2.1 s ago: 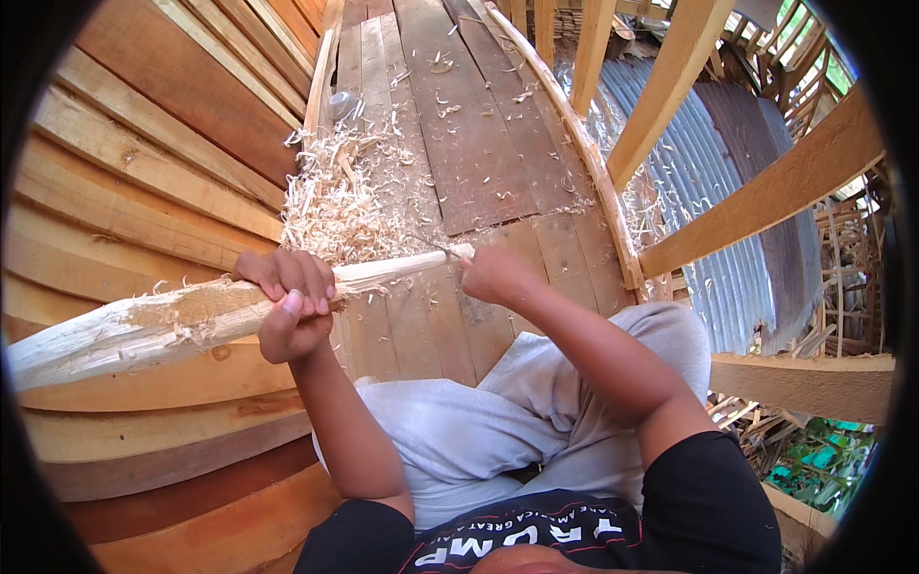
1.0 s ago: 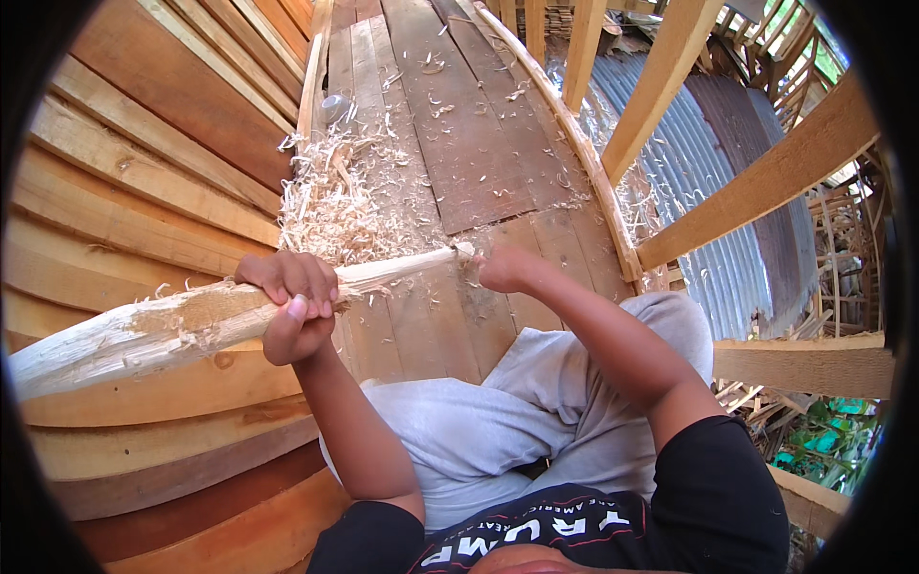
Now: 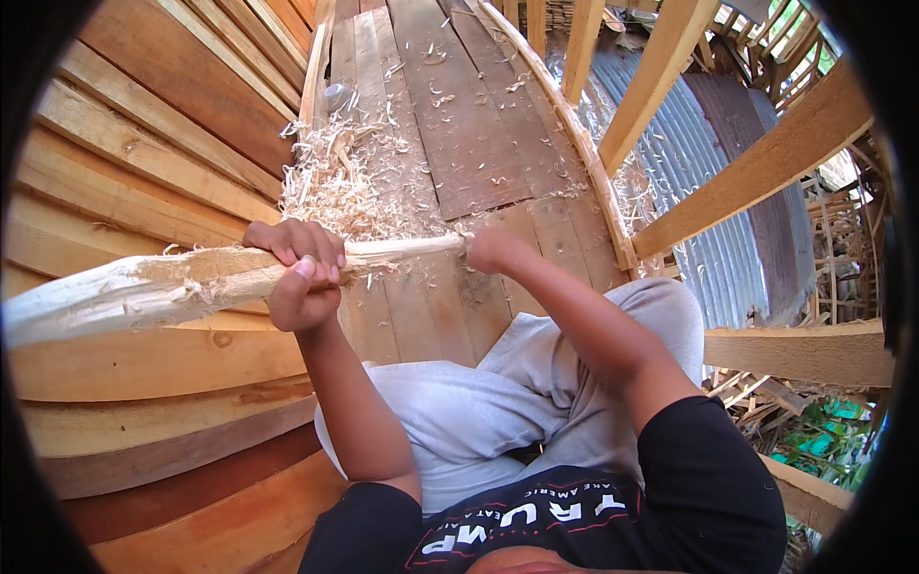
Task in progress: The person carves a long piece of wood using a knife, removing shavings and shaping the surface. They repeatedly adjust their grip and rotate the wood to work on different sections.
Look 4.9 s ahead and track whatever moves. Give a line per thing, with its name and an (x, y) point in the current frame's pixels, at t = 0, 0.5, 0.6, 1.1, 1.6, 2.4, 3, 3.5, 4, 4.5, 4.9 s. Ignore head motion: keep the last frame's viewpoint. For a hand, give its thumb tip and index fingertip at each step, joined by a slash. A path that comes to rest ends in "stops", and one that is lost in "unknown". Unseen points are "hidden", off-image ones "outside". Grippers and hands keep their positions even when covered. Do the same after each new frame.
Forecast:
long carved wooden stick: (251, 273) (249, 285) (235, 303) (246, 250) (271, 280) (227, 314) (212, 275) (249, 294) stops
carving knife: (464, 237) (476, 253) (464, 245) (472, 240) (492, 251) stops
left hand: (301, 263)/(283, 253) (291, 274)/(271, 263) (283, 285)/(261, 276) (307, 218)/(301, 213) (352, 248)/(335, 243) (273, 274)/(260, 267) (262, 262)/(254, 236) (349, 495)/(336, 480) (401, 517)/(372, 503) (382, 518)/(351, 505) (328, 521)/(299, 506)
right hand: (468, 249)/(478, 251) (478, 259)/(488, 261) (468, 251)/(480, 256) (478, 244)/(487, 255) (498, 273)/(503, 269) (502, 260)/(510, 264) (500, 264)/(509, 268) (512, 260)/(517, 264) (512, 254)/(519, 259) (506, 251)/(520, 264) (503, 246)/(523, 263)

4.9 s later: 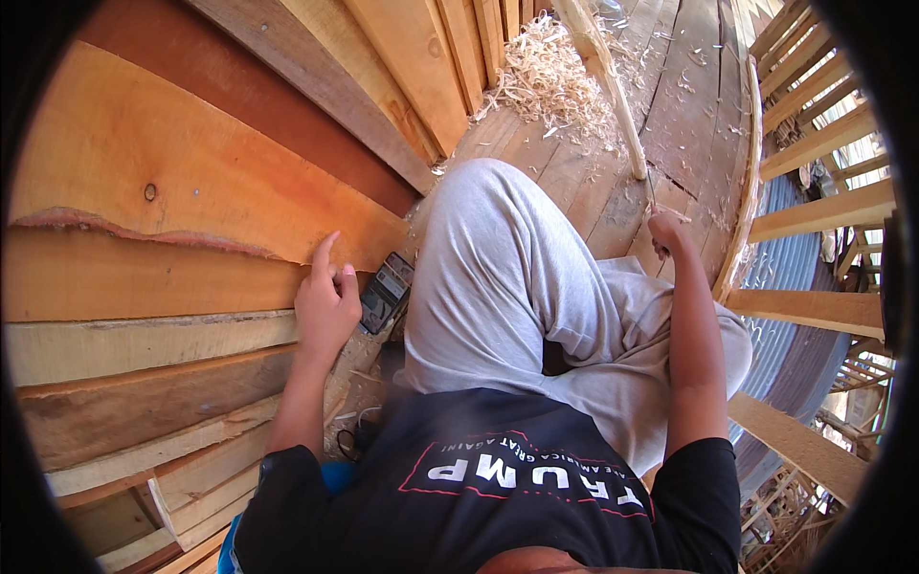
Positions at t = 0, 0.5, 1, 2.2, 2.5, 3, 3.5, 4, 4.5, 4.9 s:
long carved wooden stick: (582, 32) (582, 32) (582, 32) outside outside outside outside outside outside outside
carving knife: (652, 204) (655, 209) (670, 194) (678, 179) (693, 205) (678, 198) (683, 186) stops
left hand: (349, 271)/(334, 235) (368, 246)/(361, 211) outside outside outside outside outside outside outside outside
right hand: (653, 210)/(654, 233) (652, 212)/(651, 236) (668, 194)/(665, 214) (669, 196)/(671, 196) (704, 142)/(695, 148) (657, 250)/(662, 253) (642, 217)/(655, 216) (632, 196)/(638, 185) (618, 166)/(640, 153) (613, 168)/(633, 154)

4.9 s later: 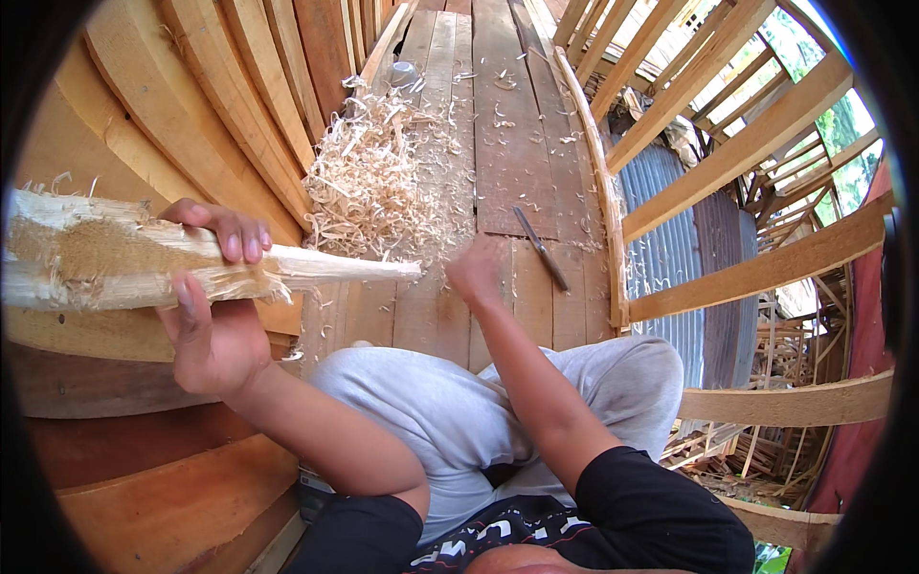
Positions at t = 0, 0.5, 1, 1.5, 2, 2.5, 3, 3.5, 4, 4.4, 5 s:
long carved wooden stick: (172, 261) (161, 264) (172, 256) (197, 248) (186, 238) (190, 237) (289, 229) (354, 171) (392, 123) (525, 54) (587, 122)
carving knife: (540, 248) (540, 248) (540, 248) (540, 248) (540, 248) (540, 247) (541, 245) (560, 233) (541, 226) (615, 187) (612, 175)
left hand: (177, 287)/(197, 205) (175, 293)/(192, 216) (176, 291)/(195, 211) (181, 281)/(202, 206) (197, 264)/(223, 195) (208, 262)/(228, 196) (356, 205)/(355, 198) (430, 193)/(418, 160) (452, 171)/(440, 134) (488, 178)/(448, 123) (473, 233)/(460, 181)
right hand: (463, 257)/(477, 229) (456, 258)/(452, 215) (449, 266)/(442, 252) (460, 234)/(454, 233) (538, 187)/(539, 184) (451, 139)/(458, 140) (548, 263)/(553, 258) (540, 238)/(540, 240) (496, 246)/(510, 231) (571, 200)/(576, 205) (599, 200)/(602, 200)

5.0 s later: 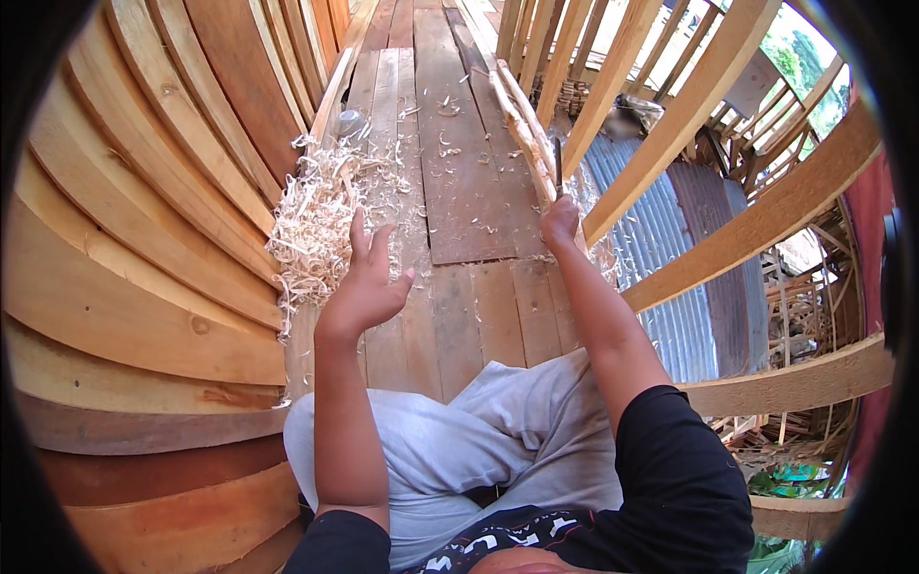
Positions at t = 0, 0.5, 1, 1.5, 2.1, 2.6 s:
long carved wooden stick: (526, 132) (540, 142) (552, 174) stops
carving knife: (559, 179) (544, 199) (494, 248) (477, 248) (465, 262) (470, 261)
left hand: (407, 271)/(389, 225) (411, 291)/(391, 256) (361, 226)/(361, 213) (334, 167)/(321, 150) (313, 178)/(300, 180) (310, 180)/(303, 177)
right hand: (556, 207)/(559, 206) (542, 213)/(556, 216) (492, 266)/(499, 273) (480, 267)/(485, 270) (470, 276)/(479, 275) (474, 280)/(482, 278)

